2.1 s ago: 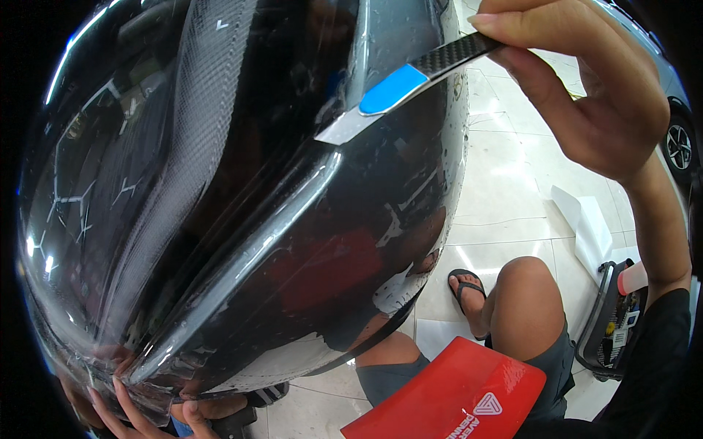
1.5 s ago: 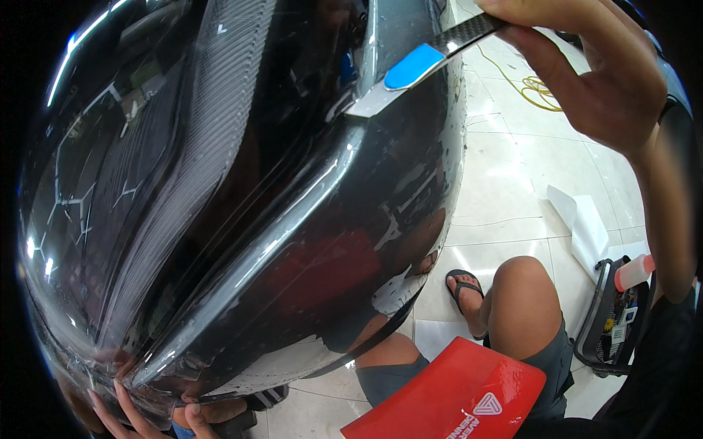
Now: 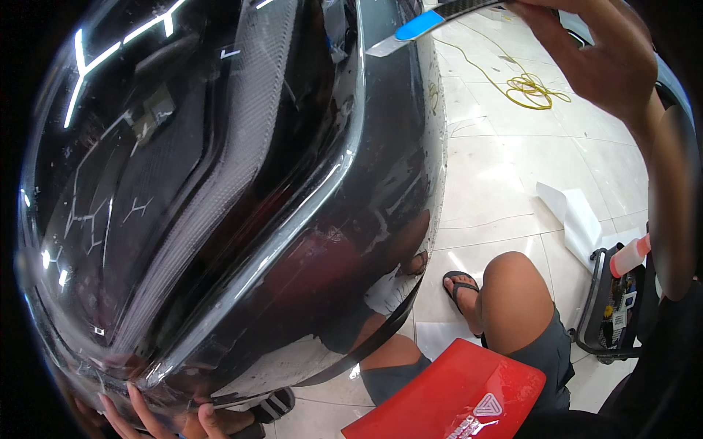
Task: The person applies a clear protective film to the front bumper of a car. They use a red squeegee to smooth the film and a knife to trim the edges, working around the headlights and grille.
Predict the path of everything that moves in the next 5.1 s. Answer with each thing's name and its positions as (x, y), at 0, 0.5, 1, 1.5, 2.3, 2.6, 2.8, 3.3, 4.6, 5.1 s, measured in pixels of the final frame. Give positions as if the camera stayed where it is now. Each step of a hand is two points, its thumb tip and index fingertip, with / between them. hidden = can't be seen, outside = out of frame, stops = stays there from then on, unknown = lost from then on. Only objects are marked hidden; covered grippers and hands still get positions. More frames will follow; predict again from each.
slim knife with blue slider: (445, 12) (481, 145) (444, 235) (439, 259) (285, 54) (182, 159) (163, 156) (102, 210) (177, 117) (353, 431)
clear film offcut strip: hidden hidden (348, 164) (311, 177) (235, 270) (236, 290) (208, 318) (182, 335) (163, 364) hidden
left hand: (215, 404)/(128, 381) (184, 393)/(113, 370) (189, 400)/(112, 372) (323, 300)/(275, 235) (225, 316)/(216, 324) (217, 336)/(224, 355) (184, 366)/(203, 381) (160, 391)/(181, 399) (142, 425)/(153, 425) outside/(335, 390)
right hand: (513, 9)/outside (494, 158)/(479, 134) (408, 158)/(400, 146) (375, 205)/(370, 180) (277, 69)/(350, 23) (203, 160)/(271, 85) (198, 195)/(290, 105) (134, 266)/(255, 146) (186, 194)/(234, 131) (386, 427)/(367, 420)

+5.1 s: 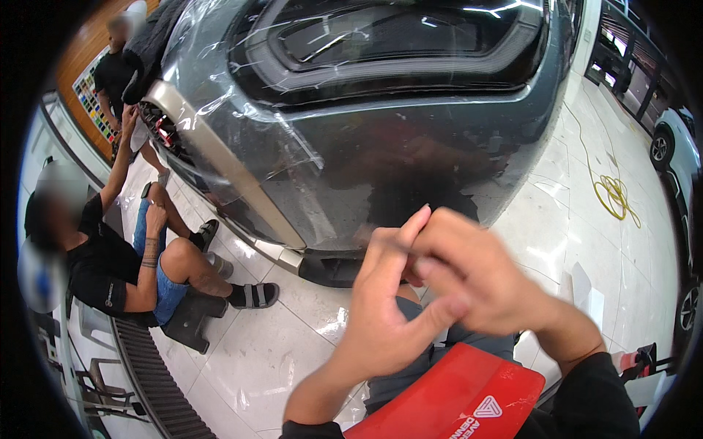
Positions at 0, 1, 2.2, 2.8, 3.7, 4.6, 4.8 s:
slim knife with blue slider: (406, 255) (396, 302) hidden hidden (133, 388) (124, 383) (127, 389)
red squeegee: (459, 399) (472, 49) (428, 265) (416, 299) (400, 339) (407, 343) (418, 362)
left hand: (450, 294)/(417, 216) (404, 293)/(430, 292) unknown
right hand: (430, 263)/(422, 249) (511, 56)/(509, 23) (471, 225)/(461, 193) (530, 317)/(534, 334) (322, 358)/(342, 362) (318, 361)/(339, 366) (341, 385)/(358, 390)

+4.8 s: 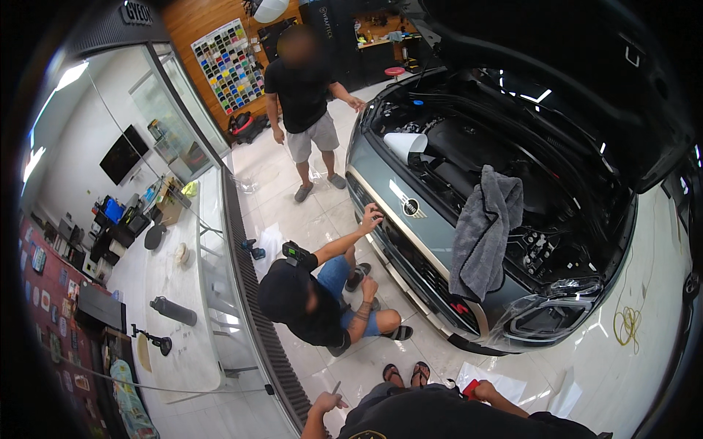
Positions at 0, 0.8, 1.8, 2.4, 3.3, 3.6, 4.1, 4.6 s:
slim knife with blue slider: (335, 391) (272, 371) (226, 272) hidden hidden hidden (309, 152) (300, 153)
red squeegee: (471, 390) (397, 367) hidden hidden (281, 177) (280, 172) (303, 164) (333, 199)
left hand: (340, 396)/(342, 405) (274, 368)/(278, 378) (230, 268)/(230, 284) (248, 204)/(245, 213) (285, 175)/(282, 181) (285, 169)/(282, 175) (305, 150)/(305, 157) (299, 153)/(296, 160)
right hand: (472, 391)/(474, 393) (394, 366)/(401, 365) (287, 318)/(296, 324) (275, 259)/(283, 268) (282, 171)/(283, 178) (279, 168)/(280, 175) (300, 161)/(302, 167) (332, 195)/(334, 199)

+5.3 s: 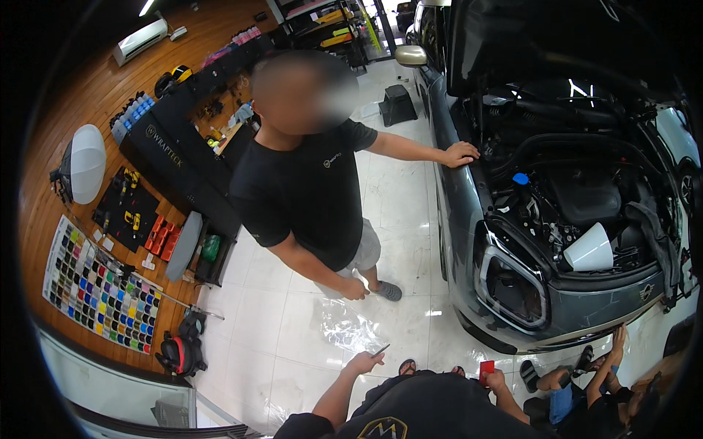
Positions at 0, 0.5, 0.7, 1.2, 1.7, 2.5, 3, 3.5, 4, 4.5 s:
slim knife with blue slider: (378, 352) (382, 362) (384, 362) (382, 369) (379, 379) (386, 391) (386, 394) (387, 406) (361, 399) (335, 424)
red squeegee: (487, 372) (506, 373) (503, 365) (501, 365) (495, 364) (497, 365) (497, 364) (497, 366) (472, 386) (450, 395)
left hand: (387, 355)/(383, 364) (389, 371)/(384, 375) (389, 373)/(387, 374) (386, 379)/(380, 382) (386, 389)/(380, 393) (391, 399)/(386, 403) (393, 402)/(390, 405) (393, 411)/(390, 413) (363, 407)/(362, 409) (335, 431)/(337, 432)
right hand: (482, 373)/(483, 373) (500, 376)/(502, 373) (498, 367)/(499, 365) (495, 371)/(497, 369) (491, 371)/(491, 370) (493, 370)/(494, 369) (493, 368)/(494, 366) (492, 369)/(493, 367) (463, 388)/(466, 386) (448, 399)/(451, 402)

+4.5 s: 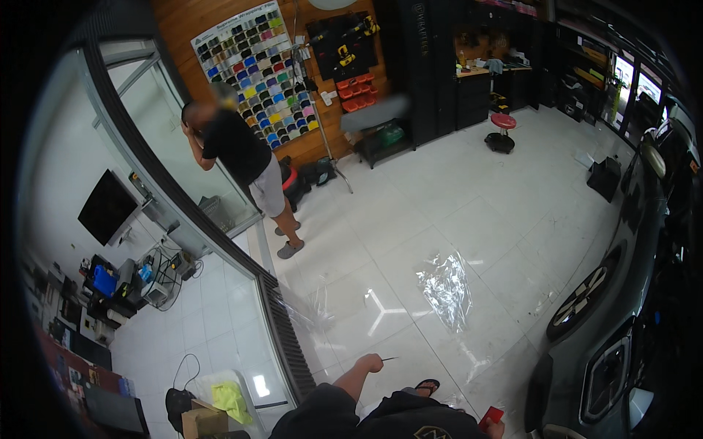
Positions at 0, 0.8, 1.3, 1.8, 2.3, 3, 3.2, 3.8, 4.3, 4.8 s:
slim knife with blue slider: (386, 360) (447, 356) outside hidden hidden hidden hidden hidden hidden hidden
red squeegee: (491, 418) outside outside outside hidden hidden hidden hidden hidden hidden
left hand: (380, 366)/(378, 367) (440, 364)/(431, 362) outside unknown
right hand: (487, 420)/(485, 424) outside outside outside unknown

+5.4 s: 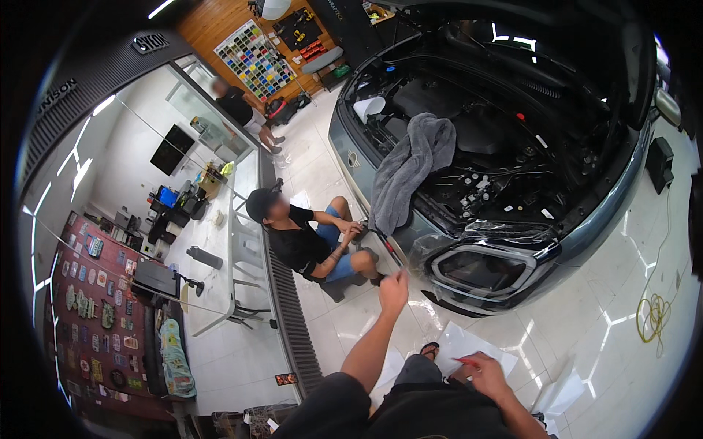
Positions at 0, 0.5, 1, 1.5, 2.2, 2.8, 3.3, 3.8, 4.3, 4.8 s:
slim knife with blue slider: hidden (443, 364) hidden hidden (375, 353) (452, 331) (460, 234) (526, 226) (530, 228) (535, 217)
red squeegee: (469, 361) (429, 398) (435, 400) (305, 376) (468, 407) (542, 307) (496, 276) (514, 296) (526, 264) (524, 261)
clear protective film sheet: (483, 261) (483, 261) (483, 261) (483, 261) (483, 261) (483, 261) (483, 261) (516, 261) (508, 259) (511, 258)
left hand: (409, 270)/(406, 275) (438, 369)/(435, 363) (458, 383)/(454, 384) (442, 343)/(430, 352) (385, 358)/(377, 373) (467, 326)/(474, 346) (491, 234)/(493, 239) (524, 234)/(522, 226) (524, 232)/(524, 223) (531, 232)/(523, 228)
right hand: (474, 366)/(467, 359) (440, 398)/(428, 396) (447, 402)/(433, 398) (340, 384)/(316, 363) (463, 411)/(466, 405) (541, 318)/(539, 299) (508, 288)/(505, 270) (523, 311)/(520, 290) (525, 281)/(523, 260) (523, 273)/(518, 250)

